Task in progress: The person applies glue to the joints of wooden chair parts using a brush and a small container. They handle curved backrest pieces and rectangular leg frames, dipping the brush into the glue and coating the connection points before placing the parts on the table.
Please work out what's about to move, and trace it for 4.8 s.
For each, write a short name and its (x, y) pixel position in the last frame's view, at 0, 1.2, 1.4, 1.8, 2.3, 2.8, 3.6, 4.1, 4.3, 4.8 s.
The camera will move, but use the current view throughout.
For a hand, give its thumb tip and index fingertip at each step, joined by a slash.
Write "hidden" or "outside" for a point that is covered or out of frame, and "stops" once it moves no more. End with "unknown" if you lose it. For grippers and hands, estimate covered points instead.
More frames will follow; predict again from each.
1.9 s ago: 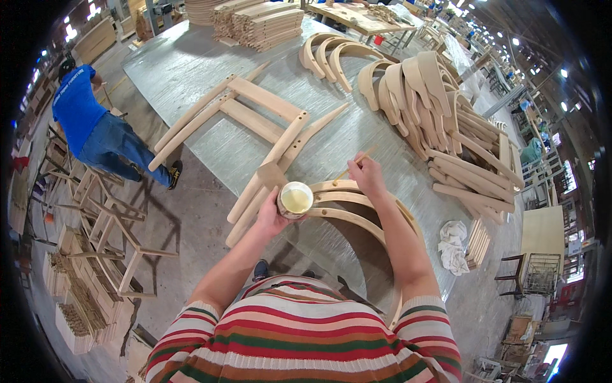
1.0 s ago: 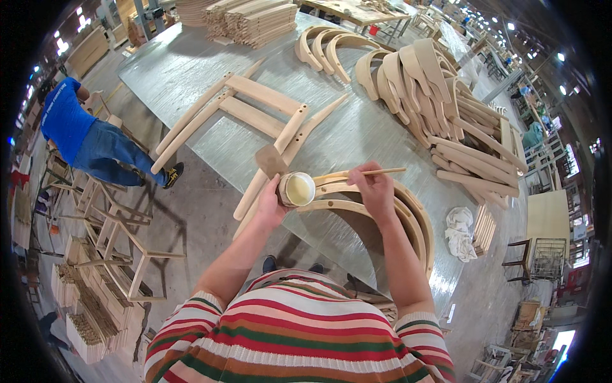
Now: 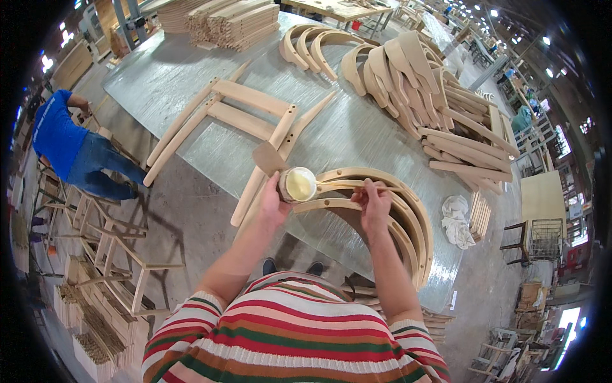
small glue cup with brown flap: (296, 185) (278, 200) (284, 197) (295, 192) (298, 193) (279, 197) (279, 205) (353, 239) (379, 247) (397, 259)
thin wooden glue brush: (359, 187) (343, 181) (361, 182) (349, 194) (355, 200) (350, 203) (362, 198) (403, 251) (418, 270) (459, 274)
left hand: (278, 173)/(293, 170) (259, 190)/(273, 186) (265, 186)/(277, 182) (273, 178)/(290, 174) (279, 180)/(294, 179) (259, 185)/(274, 182) (260, 191)/(272, 188) (338, 220)/(350, 218) (367, 231)/(378, 231) (387, 246)/(399, 245)
right hand: (369, 179)/(366, 186) (339, 180)/(342, 183) (351, 176)/(351, 184) (353, 189)/(351, 193) (362, 195)/(359, 203) (342, 200)/(349, 205) (351, 195)/(355, 201) (409, 246)/(406, 250) (428, 268)/(425, 271) (460, 269)/(456, 272)

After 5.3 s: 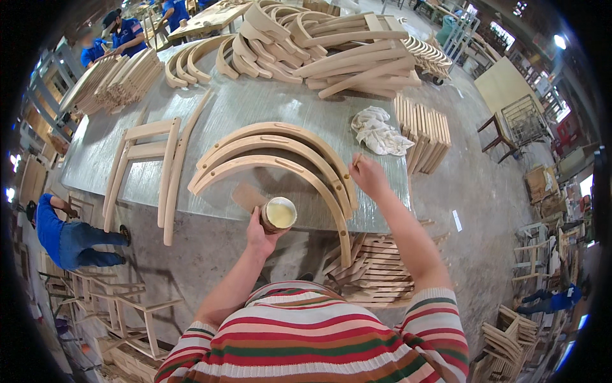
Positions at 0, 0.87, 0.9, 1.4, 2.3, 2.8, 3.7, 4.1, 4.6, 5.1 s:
small glue cup with brown flap: (278, 214) (284, 197) (283, 195) (291, 189) (288, 189) (273, 193) (279, 193) (305, 201) (312, 207) (300, 214)
thin wooden glue brush: (356, 165) (358, 168) (354, 170) (346, 180) (372, 179) (348, 179) (360, 171) (356, 195) (350, 210) (375, 230)
left hand: (256, 208)/(272, 203) (262, 185)/(275, 181) (262, 183)/(274, 179) (269, 173)/(279, 168) (265, 180)/(276, 174) (251, 186)/(263, 180) (259, 184)/(268, 179) (283, 186)/(293, 183) (290, 191)/(305, 188) (278, 202)/(293, 199)
right hand: (350, 164)/(355, 164) (353, 166)/(360, 164) (352, 168)/(358, 166) (348, 174)/(347, 179) (366, 175)/(369, 182) (346, 177)/(352, 179) (352, 171)/(357, 177) (354, 189)/(355, 196) (362, 207)/(360, 212) (365, 227)/(370, 231)

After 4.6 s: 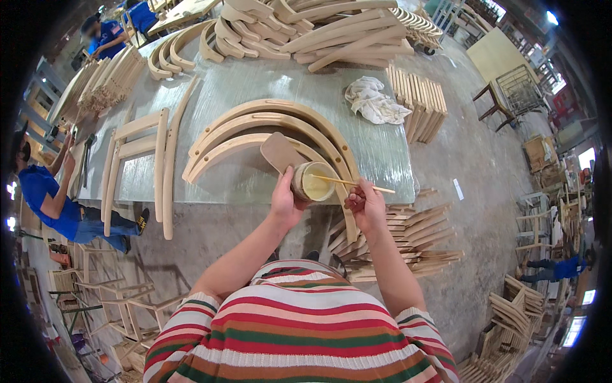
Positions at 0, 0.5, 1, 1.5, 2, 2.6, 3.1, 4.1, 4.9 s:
small glue cup with brown flap: (313, 182) (301, 191) (296, 195) (294, 199) (310, 200) (316, 197) (320, 193) (302, 196) (293, 180)
thin wooden glue brush: (352, 183) (380, 201) (362, 201) (372, 195) (362, 193) (360, 196) (365, 198) (362, 199) (350, 167)
left hand: (288, 168)/(303, 163) (276, 181)/(291, 176) (270, 188)/(285, 181) (270, 190)/(284, 184) (287, 188)/(296, 182) (291, 185)/(300, 181) (298, 182)/(309, 178) (278, 190)/(294, 184) (270, 165)/(280, 158)
right hand: (365, 178)/(363, 184) (369, 199)/(375, 203) (354, 201)/(361, 203) (360, 195)/(366, 196) (362, 185)/(363, 193) (361, 193)/(362, 193) (372, 192)/(372, 196) (353, 202)/(361, 203) (335, 165)/(339, 170)

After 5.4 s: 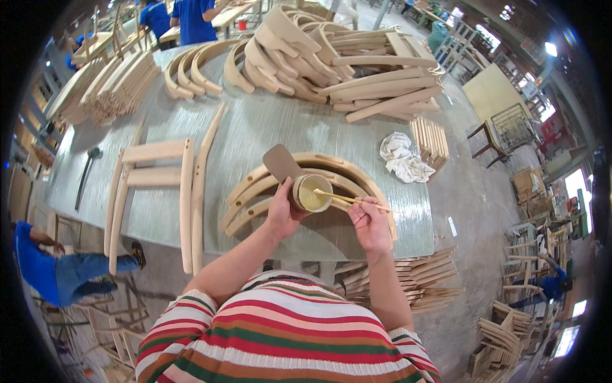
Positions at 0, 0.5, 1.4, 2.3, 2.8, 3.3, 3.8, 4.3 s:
small glue cup with brown flap: (311, 192) (290, 158) (284, 155) (292, 156) (299, 160) (308, 156) (284, 149) (286, 151)
thin wooden glue brush: (352, 200) (370, 174) (345, 166) (351, 170) (345, 166) (342, 171) (355, 174) (341, 166)
left hand: (289, 179)/(305, 177) (270, 148)/(287, 149) (265, 145)/(282, 145) (273, 142)/(286, 143) (281, 143)/(290, 145) (288, 141)/(301, 143) (265, 139)/(277, 139) (264, 139)/(280, 139)
right hand: (369, 198)/(368, 200) (374, 168)/(372, 174) (341, 161)/(342, 167) (349, 165)/(354, 165) (344, 162)/(344, 165) (350, 168)/(348, 174) (358, 170)/(357, 175) (339, 162)/(341, 167)

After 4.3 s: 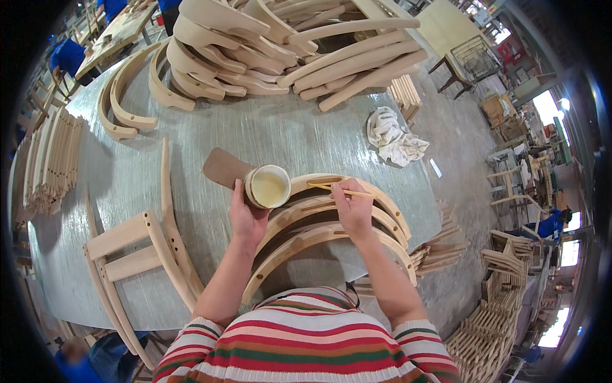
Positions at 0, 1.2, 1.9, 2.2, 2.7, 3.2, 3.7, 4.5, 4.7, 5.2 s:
small glue cup with brown flap: (267, 187) (266, 191) (285, 206) (286, 209) (291, 203) (254, 195) (255, 192) (262, 197) (262, 198) (273, 205)
thin wooden glue brush: (342, 191) (350, 189) (362, 201) (351, 207) (348, 204) (356, 213) (339, 225) (340, 226) (339, 224) (358, 231)
left hand: (235, 183)/(253, 173) (237, 184)/(253, 174) (253, 197)/(262, 186) (255, 200)/(264, 190) (260, 194)/(274, 186) (225, 192)/(236, 181) (224, 189)/(241, 178) (230, 190)/(248, 178) (230, 192)/(249, 179) (244, 197)/(254, 185)
right hand: (339, 186)/(341, 190) (342, 189)/(346, 192) (351, 199)/(352, 202) (362, 202)/(360, 204) (360, 199)/(359, 205) (355, 208)/(355, 211) (334, 222)/(336, 222) (331, 224)/(334, 224) (330, 224)/(334, 224) (353, 233)/(358, 230)

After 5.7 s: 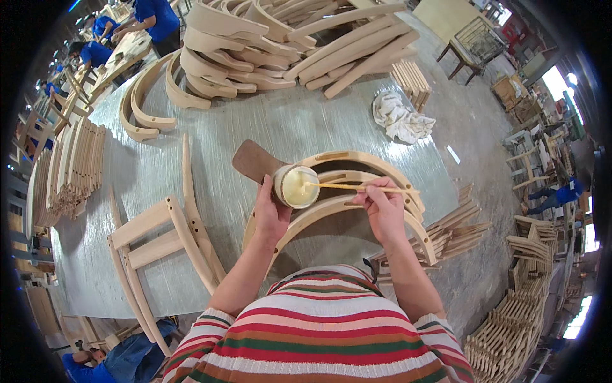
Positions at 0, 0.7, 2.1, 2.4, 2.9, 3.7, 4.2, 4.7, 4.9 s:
small glue cup with brown flap: (295, 186) (269, 173) (267, 173) (273, 174) (310, 198) (338, 204) (333, 205) (298, 213) (299, 213)
thin wooden glue brush: (359, 188) (371, 184) (348, 193) (366, 187) (375, 197) (384, 210) (389, 210) (395, 211) (411, 212)
left hand: (266, 177)/(281, 169) (243, 169)/(257, 160) (238, 168)/(256, 155) (244, 169)/(259, 158) (280, 188)/(287, 177) (314, 193)/(323, 187) (309, 194)/(320, 188) (271, 208)/(287, 200) (271, 207)/(288, 200)
right hand: (371, 185)/(372, 185) (375, 180)/(376, 184) (345, 193)/(349, 196) (361, 185)/(366, 186) (371, 192)/(372, 198) (397, 204)/(394, 215) (401, 206)/(397, 211) (400, 203)/(398, 209) (415, 206)/(413, 213)

